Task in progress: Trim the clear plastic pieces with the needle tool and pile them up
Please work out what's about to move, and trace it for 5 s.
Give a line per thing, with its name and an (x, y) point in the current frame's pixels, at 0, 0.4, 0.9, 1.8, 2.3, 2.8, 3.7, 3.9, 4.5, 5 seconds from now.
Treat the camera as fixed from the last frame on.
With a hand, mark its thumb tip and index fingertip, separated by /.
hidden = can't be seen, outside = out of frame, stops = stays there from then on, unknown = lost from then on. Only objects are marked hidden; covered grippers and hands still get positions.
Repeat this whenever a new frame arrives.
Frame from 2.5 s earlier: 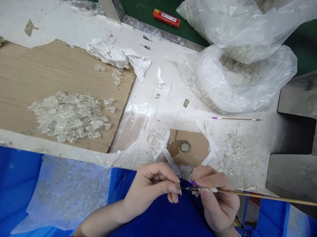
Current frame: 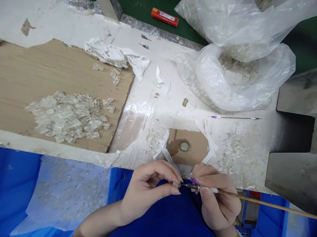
needle tool with wooden handle and purple tip: (220, 192) (218, 197) (222, 202) (260, 153) (243, 143) (269, 174) (209, 188) (210, 188) (219, 197) (216, 178)
small clear plastic piece: (176, 184) (177, 183) (177, 184) (177, 181) (172, 180) (177, 181) (193, 206) (193, 205) (189, 203) (166, 174)
left hand: (185, 192)/(181, 184) (182, 186)/(177, 181) (181, 183)/(175, 181) (177, 182)/(174, 182) (176, 182)/(173, 180) (185, 189)/(175, 179) (204, 216)/(197, 213) (199, 214)/(204, 209) (199, 213)/(203, 208) (170, 178)/(171, 170)
right hand: (202, 188)/(197, 182) (199, 192)/(189, 185) (200, 195)/(195, 189) (243, 147)/(241, 143) (231, 135)/(232, 137) (239, 158)/(249, 161) (189, 217)/(205, 195) (187, 211)/(205, 196) (193, 200)/(202, 212) (216, 168)/(198, 152)

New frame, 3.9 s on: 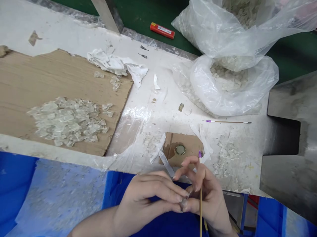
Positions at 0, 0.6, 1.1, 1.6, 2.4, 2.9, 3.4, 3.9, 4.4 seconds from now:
needle tool with wooden handle and purple tip: (201, 188) (208, 196) (207, 179) (198, 177) (216, 200) (214, 205) (211, 205) (224, 197) (203, 199)
small clear plastic piece: (184, 203) (180, 201) (159, 175) (160, 170) (168, 191) (168, 194) (167, 192) (169, 192) (174, 204)
left hand: (189, 212)/(193, 207) (189, 211)/(191, 205) (163, 178)/(163, 170) (167, 172)/(166, 164) (179, 212)/(171, 185) (187, 219)/(174, 192) (189, 218)/(178, 187) (179, 212)/(175, 185) (179, 220)/(185, 192)
right hand: (178, 210)/(196, 196) (184, 199)/(192, 210) (208, 170)/(192, 154) (185, 159)/(183, 161) (207, 196)/(198, 195) (202, 201)/(193, 200) (199, 201)/(192, 197) (211, 186)/(205, 179) (183, 211)/(174, 209)

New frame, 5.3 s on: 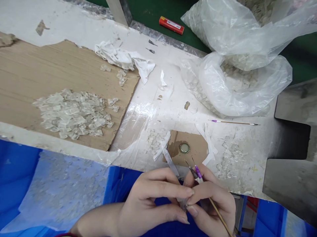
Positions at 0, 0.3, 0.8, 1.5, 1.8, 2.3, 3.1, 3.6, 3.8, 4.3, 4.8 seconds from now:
needle tool with wooden handle and purple tip: (211, 199) (213, 201) (214, 203) (213, 204) (213, 203) (212, 206) (213, 201) (213, 200) (212, 199) (212, 201) (212, 205)
small clear plastic piece: (183, 203) (184, 207) (185, 210) (184, 207) (184, 205) (183, 203) hidden hidden hidden hidden (184, 200)
left hand: (190, 223)/(200, 195) (191, 224)/(204, 198) (191, 222)/(207, 201) (189, 221)/(208, 199) (188, 215)/(213, 195) (190, 221)/(202, 199) (187, 214)/(204, 202) (186, 212)/(211, 199) (186, 212)/(199, 202) (188, 214)/(212, 194) (195, 217)/(198, 196)
right hand: (181, 205)/(184, 211) (182, 208)/(186, 214) (183, 209)/(186, 216) (190, 206)/(182, 211) (187, 203)/(183, 210) (191, 210)/(182, 210) (190, 203)/(188, 212) (184, 202)/(187, 210) (183, 203)/(186, 209) (183, 205)/(190, 213) (194, 205)/(183, 204)

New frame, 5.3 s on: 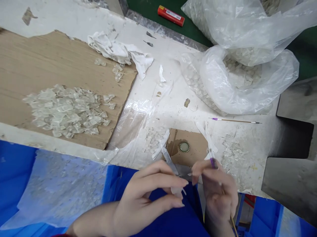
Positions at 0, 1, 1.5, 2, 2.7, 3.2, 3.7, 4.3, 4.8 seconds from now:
needle tool with wooden handle and purple tip: (222, 191) (220, 191) (225, 205) (225, 206) (231, 197) (211, 196) (212, 196) (213, 198) (216, 204)
small clear plastic piece: (177, 191) (176, 181) (177, 188) (177, 190) (177, 188) (182, 191) (185, 193) (186, 197) (189, 202)
left hand: (186, 200)/(195, 187) (186, 192)/(186, 176) (191, 210)/(187, 185) (193, 214)/(188, 186) (185, 205)/(187, 180) (189, 205)/(192, 182) (194, 212)/(199, 186) (194, 212)/(204, 192) (186, 205)/(212, 194)
right hand: (218, 195)/(196, 171) (204, 180)/(200, 179) (214, 196)/(201, 194) (209, 200)/(200, 196) (217, 183)/(205, 174) (189, 197)/(183, 199) (185, 195)/(187, 202) (186, 198)/(188, 208) (189, 200)/(188, 209)

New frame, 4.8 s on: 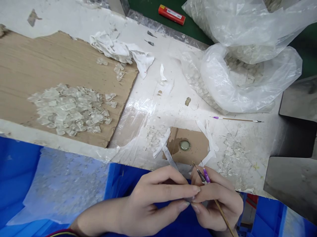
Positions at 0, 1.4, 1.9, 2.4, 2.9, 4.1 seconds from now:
needle tool with wooden handle and purple tip: (216, 201) (212, 194) (212, 193) (214, 204) hidden (203, 173)
small clear plastic piece: (189, 199) (190, 197) (187, 196) (186, 194) (167, 166) hidden
left hand: (187, 202)/(212, 191) (196, 210)/(198, 195) (199, 218)/(198, 190) (200, 218)/(198, 191) (168, 167)/(170, 159) (141, 136)/(149, 138)
right hand: (189, 197)/(189, 205) (194, 199)/(195, 206) (187, 197)/(187, 203) (194, 195)/(185, 196) unknown

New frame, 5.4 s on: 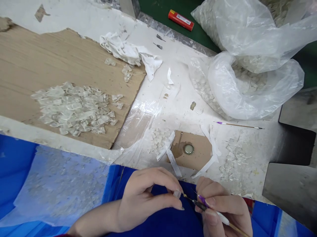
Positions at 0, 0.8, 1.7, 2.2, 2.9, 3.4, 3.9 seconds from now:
needle tool with wooden handle and purple tip: (227, 221) (224, 216) (213, 180) (217, 188) (225, 208) (222, 185) hidden
small clear plastic piece: (177, 194) (180, 195) (174, 180) (181, 189) (182, 191) (178, 183) (180, 191)
left hand: (190, 203)/(186, 196) (186, 200)/(192, 197) (187, 182)/(182, 182) (191, 195)/(188, 193) (193, 198)/(191, 193) (189, 190)/(185, 187) (185, 198)/(183, 188)
right hand: (210, 210)/(206, 206) (200, 203)/(197, 203) (196, 159)/(193, 159) unknown

